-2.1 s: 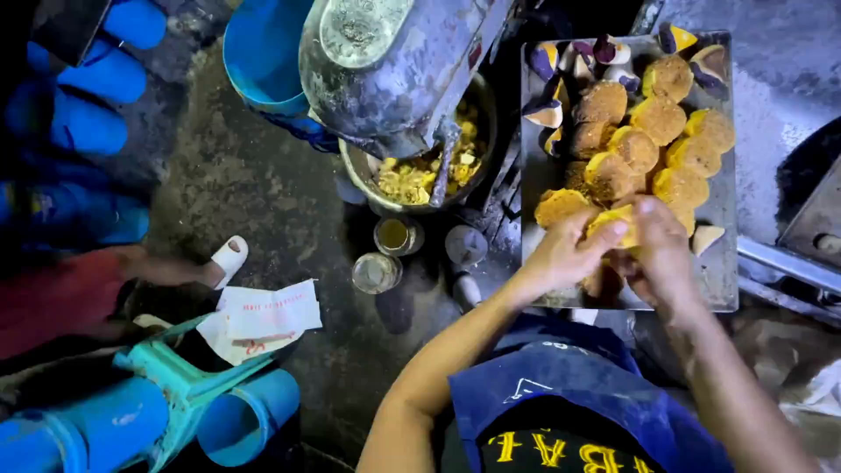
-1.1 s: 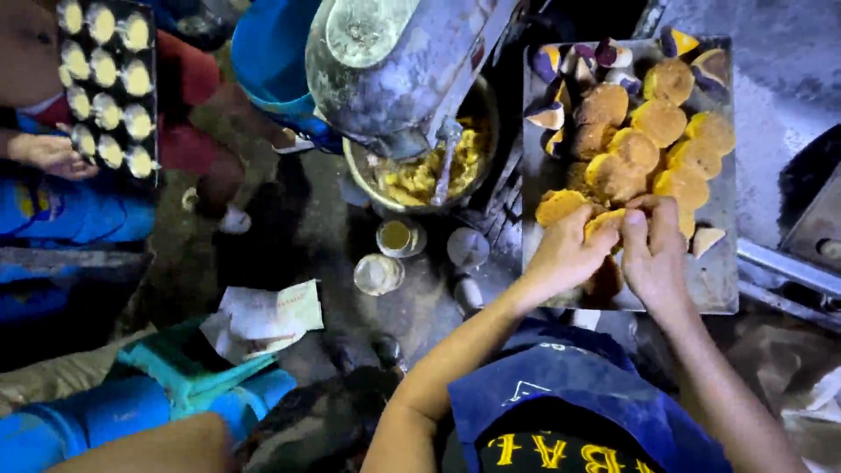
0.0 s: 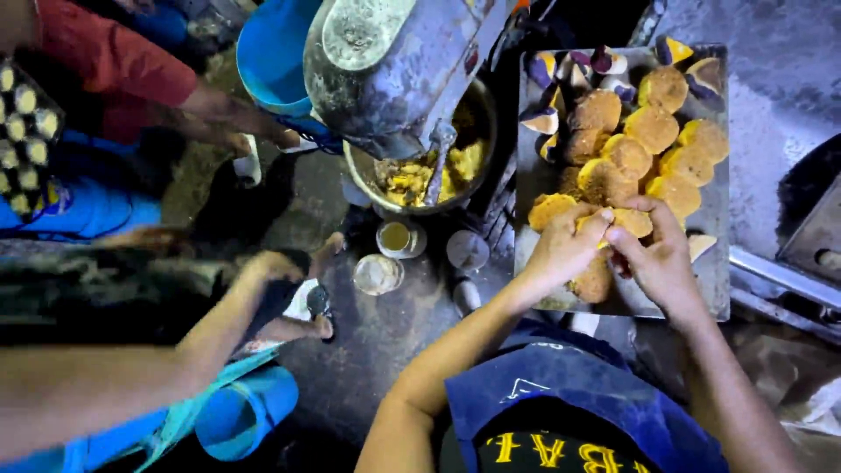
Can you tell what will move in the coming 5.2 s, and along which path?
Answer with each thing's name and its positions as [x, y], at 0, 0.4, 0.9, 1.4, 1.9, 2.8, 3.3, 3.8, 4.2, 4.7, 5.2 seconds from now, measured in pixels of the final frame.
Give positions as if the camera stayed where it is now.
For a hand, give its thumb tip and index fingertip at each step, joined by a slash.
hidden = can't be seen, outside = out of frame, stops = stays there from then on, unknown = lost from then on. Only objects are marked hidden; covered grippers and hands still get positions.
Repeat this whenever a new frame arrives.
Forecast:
round yellow bun: [618, 225] [619, 227] [510, 231] [415, 175] hidden hidden hidden hidden hidden hidden hidden
round yellow bun: [704, 141] [704, 141] [704, 141] [704, 141] [704, 141] [704, 141] [720, 128] [622, 159] [617, 161] [617, 235] [734, 191]
round yellow bun: [687, 167] [687, 167] [687, 167] [687, 167] [687, 167] [699, 159] [707, 154] [630, 211] [638, 227] [652, 257] [761, 265]
round yellow bun: [673, 194] [673, 194] [673, 194] [673, 194] [673, 194] [684, 187] [690, 183] [650, 249] [655, 264] [638, 283] [736, 304]
round yellow bun: hidden hidden [652, 226] [652, 226] [652, 226] [652, 226] [673, 218] [666, 289] [658, 311] [661, 312] hidden
left hand: [607, 212]/[613, 232] [605, 216]/[615, 224] [531, 223]/[526, 216] [389, 168]/[407, 170] [466, 238]/[462, 229] [609, 265]/[617, 252] [610, 258]/[612, 234] [627, 181]/[619, 158] [635, 179]/[639, 132] [643, 257]/[643, 207] [760, 212]/[747, 159]
right hand: [610, 228]/[621, 208] [637, 222]/[629, 209] [502, 257]/[522, 186] [497, 258]/[495, 227] [609, 273]/[609, 241] [698, 192]/[740, 164] [682, 184]/[738, 139] [630, 292]/[709, 192] [640, 261]/[669, 208] [645, 279]/[662, 221] [763, 270]/[789, 262]

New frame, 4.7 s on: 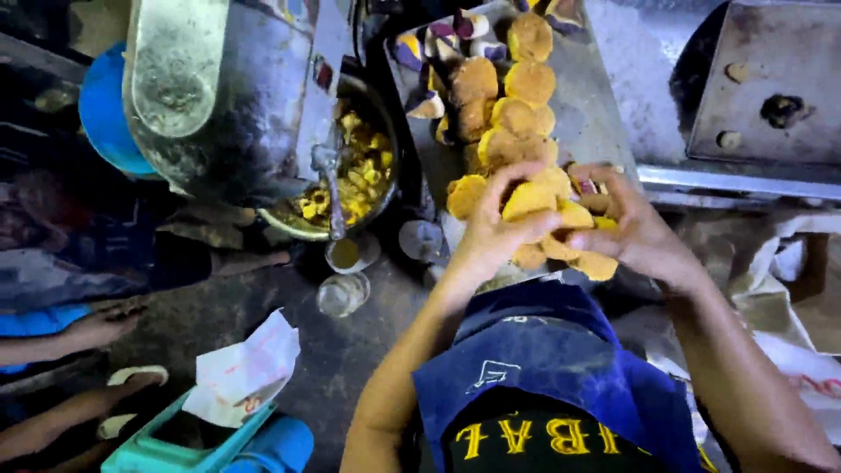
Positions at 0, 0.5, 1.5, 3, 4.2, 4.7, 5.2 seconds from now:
round yellow bun: [531, 204] [627, 118] [567, 111] stops
round yellow bun: [568, 217] [668, 181] [595, 163] [623, 133] [609, 134] stops
round yellow bun: [565, 244] [662, 225] [624, 204] [588, 155] [580, 161] stops
round yellow bun: [595, 261] hidden hidden [554, 177] [513, 201] [541, 200] [535, 202]
left hand: [559, 223]/[544, 171] [653, 133]/[628, 84] [608, 192]/[607, 160] [582, 190]/[576, 153] [510, 210]/[510, 215] [500, 203]/[513, 183] [544, 216]/[539, 205]
right hand: [567, 242]/[567, 176] [673, 186]/[692, 170] [636, 189]/[639, 165] [594, 171]/[610, 137] [530, 173]/[520, 181] [555, 175]/[568, 168] [564, 177]/[543, 187]

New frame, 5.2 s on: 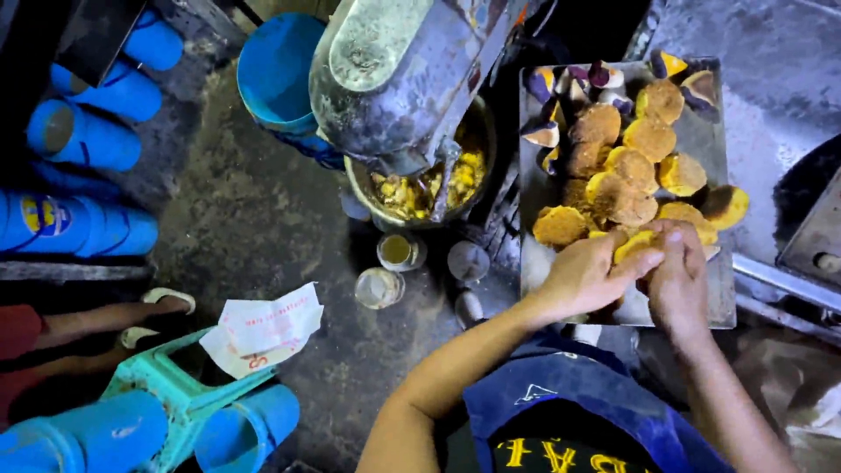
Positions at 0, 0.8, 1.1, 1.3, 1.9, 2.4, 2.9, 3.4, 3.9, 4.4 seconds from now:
round yellow bun: [635, 246] [645, 248] [631, 240] [610, 242] [424, 193] hidden hidden hidden hidden hidden
round yellow bun: [631, 169] [631, 169] [631, 169] [631, 169] [628, 168] [625, 166] [590, 169] [614, 202] [634, 226] [627, 240]
round yellow bun: [608, 193] [608, 193] [608, 193] [608, 193] [602, 190] [598, 188] [624, 212] [619, 241] [670, 263] hidden
left hand: [656, 254]/[640, 248] [660, 254]/[651, 243] [651, 239]/[642, 251] [616, 240]/[622, 240] [435, 209]/[417, 187] [529, 226]/[531, 218] [598, 187]/[586, 166] [623, 191]/[610, 204] [616, 189]/[636, 187] [637, 208]/[634, 215]
right hand: [677, 228]/[648, 233] [689, 256]/[665, 232] [675, 222]/[650, 230] [646, 209]/[619, 228] [447, 194]/[449, 193] [572, 211]/[606, 166] [630, 279]/[631, 245] [615, 261]/[627, 217] [653, 266]/[675, 186] [674, 225]/[648, 227]

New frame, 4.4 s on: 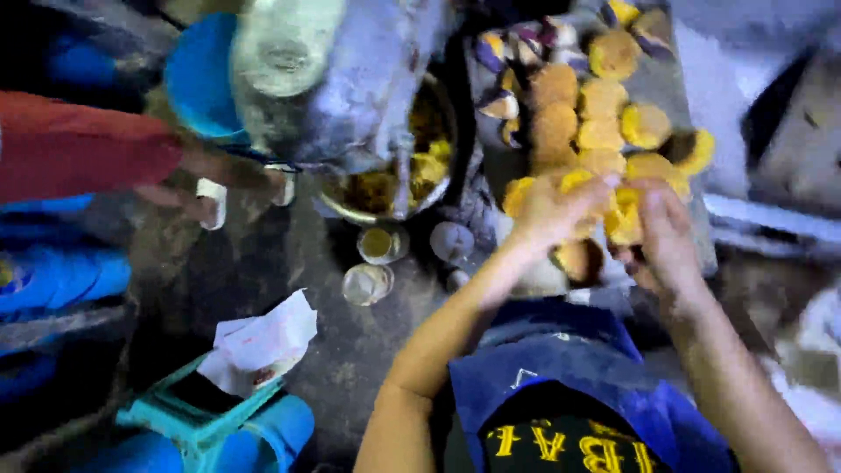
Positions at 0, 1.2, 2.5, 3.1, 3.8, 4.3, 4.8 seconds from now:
round yellow bun: [607, 208] [580, 197] [523, 226] [381, 195] hidden hidden hidden
round yellow bun: hidden hidden hidden hidden [608, 208] [569, 207] [585, 203]
left hand: [613, 178]/[610, 183] [599, 195]/[576, 200] [551, 217]/[546, 210] [382, 198]/[368, 200] [594, 215]/[587, 206] [552, 193]/[555, 211] [577, 193]/[578, 187]
right hand: [653, 188]/[627, 192] [623, 186]/[600, 189] [560, 201]/[544, 202] [433, 236]/[450, 193] [625, 233]/[638, 165] [591, 165]/[570, 185] [608, 199]/[593, 184]

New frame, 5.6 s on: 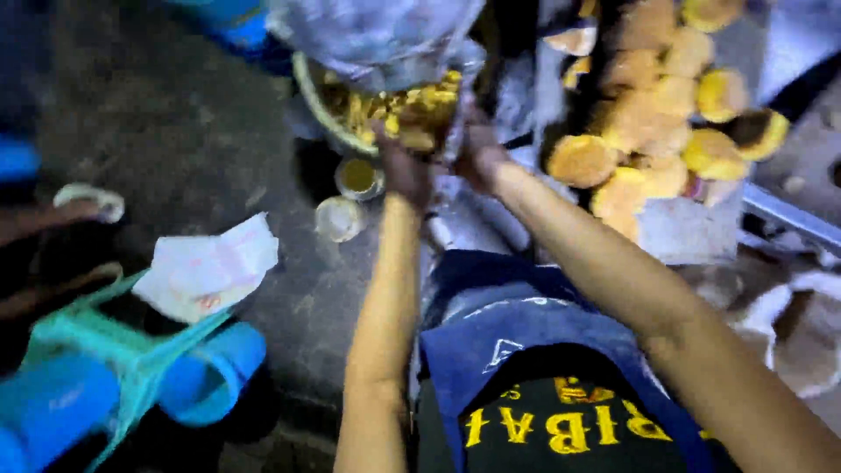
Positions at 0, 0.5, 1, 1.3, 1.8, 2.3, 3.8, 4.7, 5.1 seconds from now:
round yellow bun: [582, 160] [600, 161] [651, 155] [630, 139] [644, 145] [652, 168] [412, 130] hidden hidden
round yellow bun: [624, 237] [624, 237] [624, 237] [624, 237] [624, 237] [624, 237] [624, 237] [645, 191] [603, 181]
round yellow bun: [620, 194] [620, 194] [620, 194] [620, 194] [620, 194] [620, 194] [620, 194] [722, 156] [669, 156]
left hand: [383, 107]/[418, 91] [592, 196]/[587, 116] [649, 200]/[643, 100] [628, 138]/[609, 153] [655, 164]/[632, 118] [666, 161]/[634, 171] [399, 120]/[387, 130] [696, 164]/[680, 155] [644, 155]/[624, 159]
right hand: [465, 109]/[466, 109] [621, 154]/[638, 106] [657, 139]/[651, 110] [663, 129]/[643, 113] [680, 133]/[664, 111] [688, 128]/[657, 145] [480, 173]/[485, 154] [735, 148]/[741, 132] [693, 122]/[678, 128]

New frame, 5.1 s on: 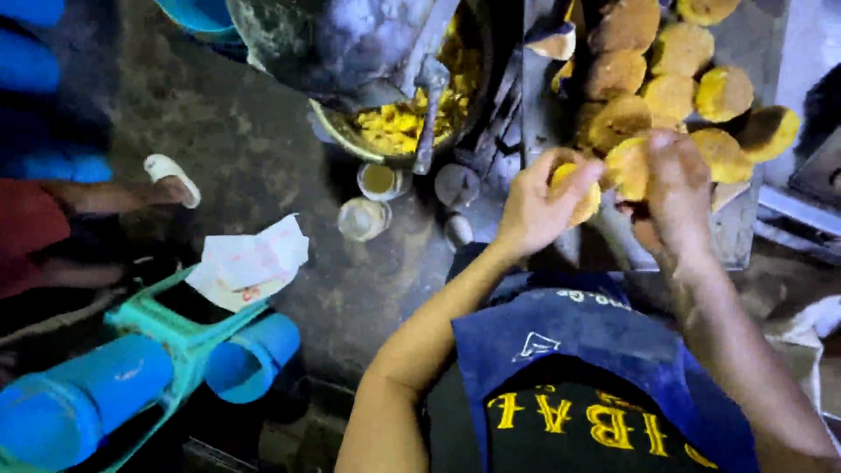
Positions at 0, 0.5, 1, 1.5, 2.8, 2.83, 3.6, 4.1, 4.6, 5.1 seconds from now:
round yellow bun: [576, 192] [576, 171] [607, 168] [605, 171] [613, 190] [613, 192] [605, 186] [523, 184] hidden hidden
round yellow bun: [633, 168] [662, 152] [668, 141] [668, 141] [668, 141] [668, 141] [668, 141] [668, 141] [668, 141] hidden
left hand: [596, 170]/[585, 172] [582, 167]/[571, 145] [610, 171]/[600, 175] [583, 179]/[588, 151] [631, 190]/[606, 209] [629, 190]/[607, 210] [624, 205]/[610, 208] [483, 176]/[488, 187] [433, 169]/[420, 151] [611, 182]/[599, 141]
right hand: [654, 134]/[646, 138] [644, 143]/[684, 122] [648, 176]/[626, 152] [644, 160]/[660, 148] [656, 166]/[634, 177] [650, 163]/[630, 178] [637, 180]/[637, 165] [546, 169]/[540, 168] [504, 178]/[511, 148] [593, 204]/[616, 133]

